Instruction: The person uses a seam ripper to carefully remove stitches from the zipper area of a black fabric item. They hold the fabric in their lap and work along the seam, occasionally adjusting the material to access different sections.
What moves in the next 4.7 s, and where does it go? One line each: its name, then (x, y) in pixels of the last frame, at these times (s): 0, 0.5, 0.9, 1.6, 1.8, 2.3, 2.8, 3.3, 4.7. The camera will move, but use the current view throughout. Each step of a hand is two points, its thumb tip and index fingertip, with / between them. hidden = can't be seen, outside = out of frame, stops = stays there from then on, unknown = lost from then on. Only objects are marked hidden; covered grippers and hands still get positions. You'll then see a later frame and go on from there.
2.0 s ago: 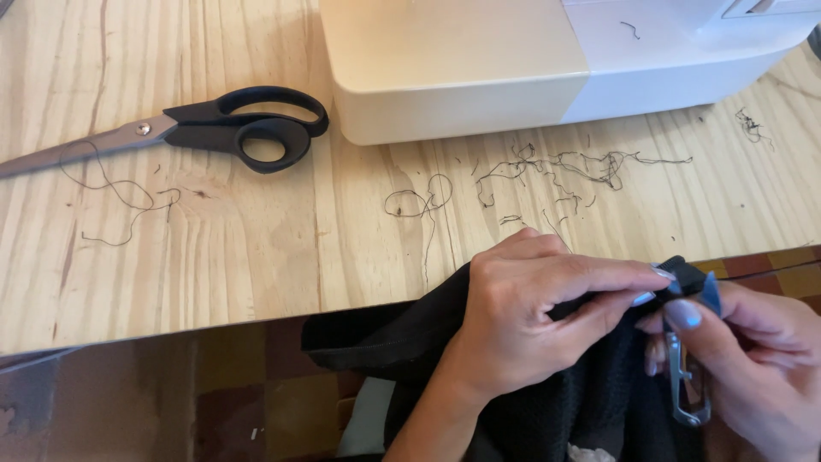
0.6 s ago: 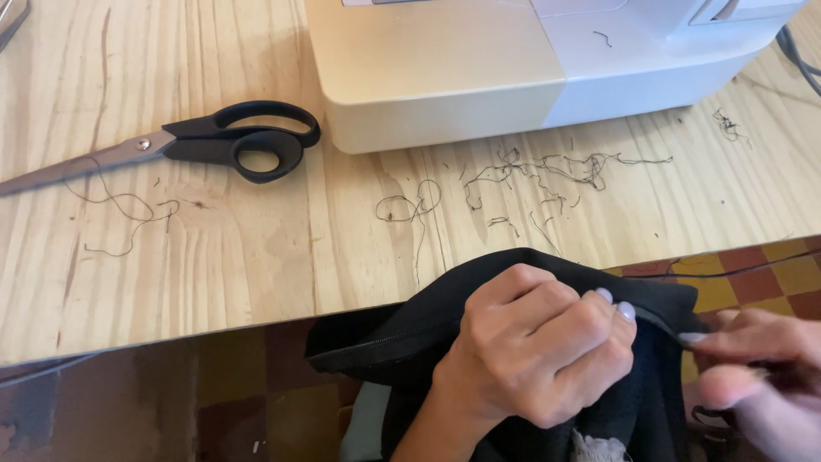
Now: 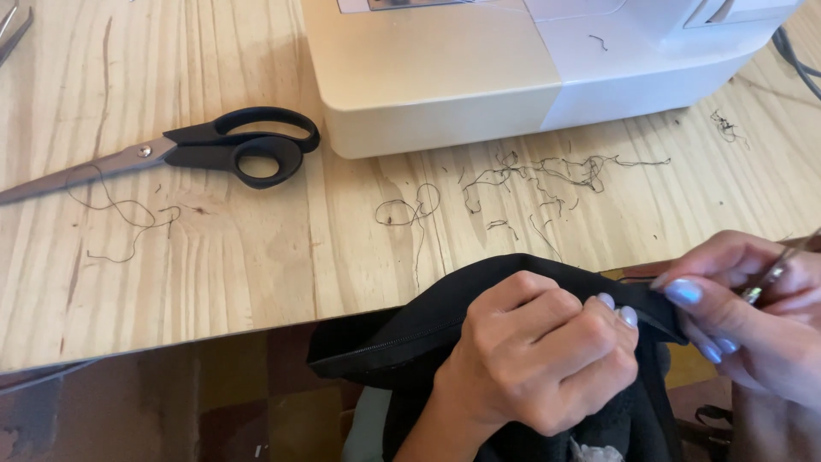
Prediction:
black zippered jacket: (564, 379) (565, 380) (565, 377) (579, 427) outside outside outside outside outside
metal thread snips: (772, 275) (791, 258) (774, 271) (794, 357) (785, 396) (716, 459) (701, 394) (780, 454) outside
left hand: (618, 302)/(592, 355) (619, 301)/(595, 346) (618, 296)/(591, 345) (643, 357)/(602, 401) (641, 368)/(639, 390) (607, 428)/outside (533, 371)/(545, 408) (569, 385)/(577, 403) outside/(561, 413)
right hand: (681, 290)/(667, 283) (721, 279)/(703, 286) (697, 275)/(698, 282) (693, 341)/(679, 298) (661, 343)/(682, 338) (643, 386)/(651, 396) (615, 368)/(627, 374) outside/(698, 448) outside

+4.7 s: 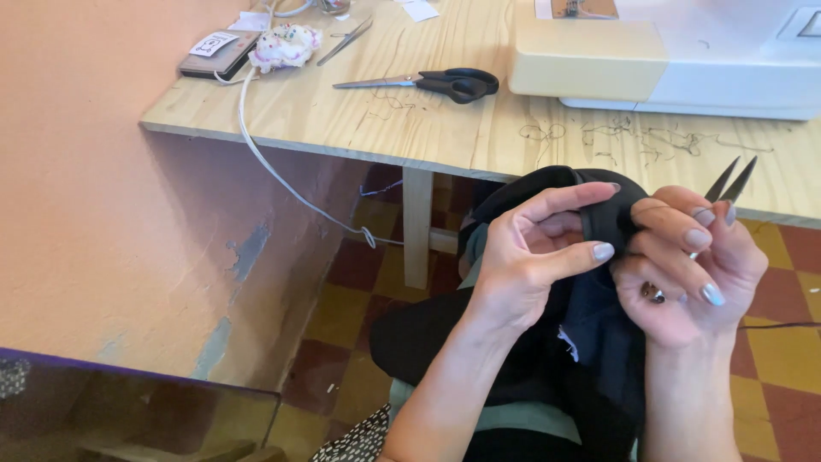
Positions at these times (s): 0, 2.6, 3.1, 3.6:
black zippered jacket: (564, 321) (564, 281) (558, 288) (561, 304)
metal thread snips: (703, 221) (651, 104) (655, 126) outside
left hand: (610, 252)/(604, 191) (515, 281)/(479, 301) (521, 319)/(477, 220) (514, 239)/(503, 124)
right hand: (722, 205)/(712, 220) outside (690, 161)/(678, 162) (705, 277)/(733, 248)

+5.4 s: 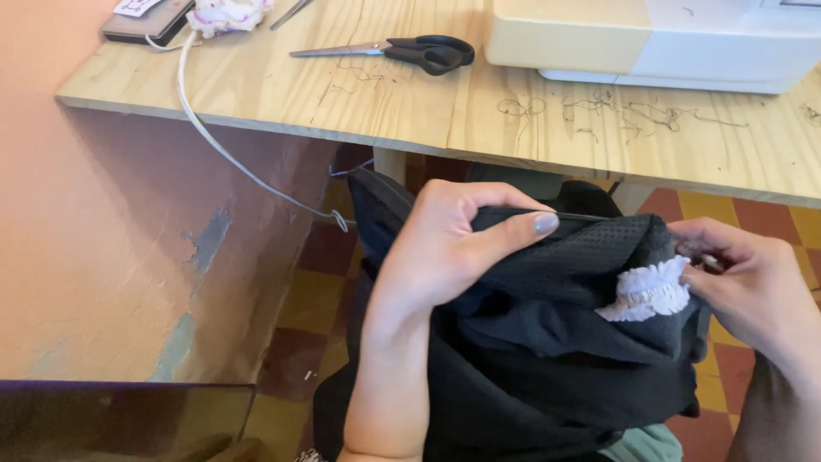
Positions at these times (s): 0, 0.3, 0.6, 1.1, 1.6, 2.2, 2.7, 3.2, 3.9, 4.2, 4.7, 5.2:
black zippered jacket: (539, 334) (542, 335) (527, 349) (516, 358) (526, 361) (526, 361) (525, 361) (527, 358) (529, 359) (529, 360) (530, 359) (534, 354)
metal thread snips: (699, 259) (667, 306) (626, 366) (672, 370) (668, 365) (665, 353) (668, 354) (659, 359) (657, 361) (658, 362) (666, 362) (655, 364)
left hand: (549, 221)/(554, 221) (578, 210)/(575, 221) (593, 226)/(600, 222) (618, 270)/(634, 251) (627, 285)/(646, 262) (623, 277)/(640, 256) (622, 276)/(637, 254) (622, 279)/(642, 259) (622, 277)/(639, 257) (625, 282)/(646, 262) (623, 285)/(638, 265) (608, 258)/(628, 260)
right hand: (679, 266)/(672, 230) (652, 301)/(700, 206) (628, 335)/(604, 305) (663, 335)/(627, 357) (659, 325)/(617, 353) (674, 315)/(631, 329) (668, 315)/(628, 331) (656, 321)/(617, 340) (655, 323)/(616, 340) (659, 322)/(619, 341) (695, 318)/(647, 330) (652, 320)/(613, 339)

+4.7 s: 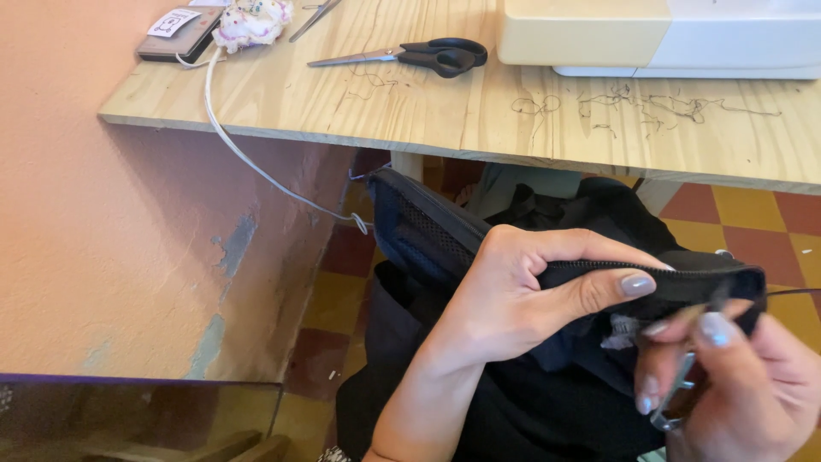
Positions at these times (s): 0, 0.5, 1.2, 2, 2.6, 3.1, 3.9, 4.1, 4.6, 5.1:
metal thread snips: (690, 366) (679, 367) (679, 364) (672, 354) (672, 349) (714, 338) (663, 342) (663, 339) (668, 346) (668, 346)
left hand: (639, 286)/(656, 265) (620, 258)/(643, 260) (620, 260)/(637, 254) (633, 269)/(647, 259) (627, 298)/(593, 279) (621, 272)/(565, 274) (629, 271)/(571, 275) stops
right hand: (722, 319)/(670, 332) (674, 321)/(634, 341) (672, 321)/(633, 347) (672, 312)/(634, 322) (670, 305)/(634, 343) (712, 296)/(674, 331) (659, 303)/(624, 329) (660, 297)/(626, 322) (662, 305)/(629, 332) (660, 306)/(631, 338)

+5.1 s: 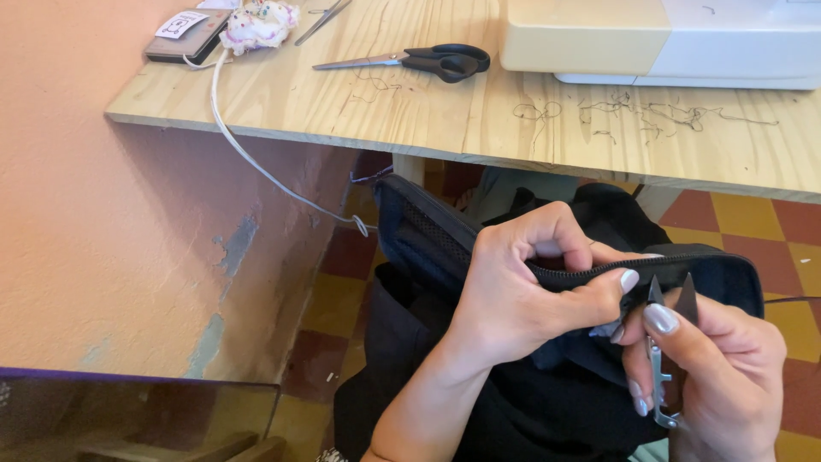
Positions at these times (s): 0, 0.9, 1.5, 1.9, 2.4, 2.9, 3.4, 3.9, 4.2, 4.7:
metal thread snips: (666, 349) (675, 342) (675, 356) (672, 354) (671, 354) (689, 351) (683, 360) stops
left hand: (627, 274)/(573, 279) (630, 282)/(577, 287) (615, 266)/(554, 270) (615, 267)/(557, 274) (617, 270)/(559, 278) (621, 270)/(562, 277) (608, 257)/(554, 261) (608, 262)/(552, 265) (612, 267)/(557, 270) (610, 268)/(558, 269)
right hand: (658, 309)/(629, 341) (692, 298)/(658, 323) (665, 315)/(633, 344) (664, 311)/(633, 342) (665, 312)/(632, 341) (689, 312)/(651, 338) (680, 317)/(641, 348) (676, 319)/(641, 350) (683, 318)/(641, 345) (678, 318)/(638, 343)

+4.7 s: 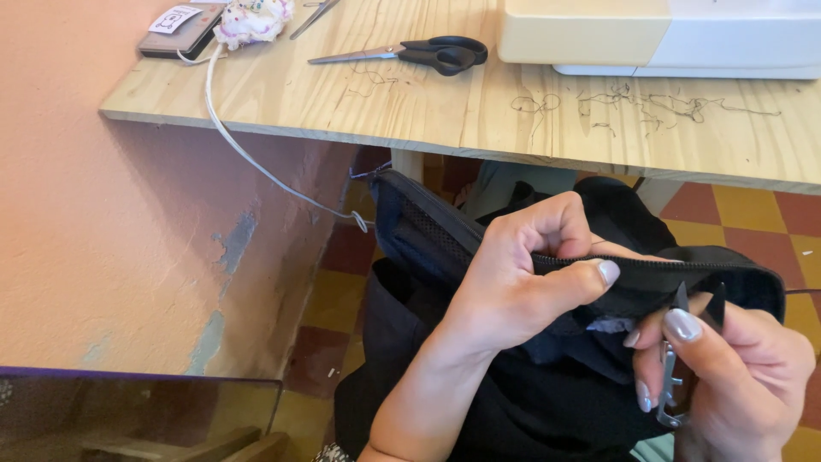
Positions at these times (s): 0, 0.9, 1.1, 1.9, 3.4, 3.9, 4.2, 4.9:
metal thread snips: (680, 354) (699, 359) (710, 350) (691, 354) (680, 356) (763, 356) (716, 345) (689, 354)
left hand: (611, 263)/(557, 265) (577, 246)/(527, 248) (574, 243)/(526, 243) (579, 249)/(533, 249) (576, 259)/(532, 248) (566, 262)/(531, 247) (563, 245)/(519, 242) (569, 252)/(526, 245)
right hand: (680, 314)/(639, 339) (707, 316)/(660, 338) (719, 299)/(670, 324) (686, 316)/(645, 347) (675, 318)/(634, 343) (809, 309)/(742, 317) (719, 297)/(670, 326) (677, 314)/(641, 343)

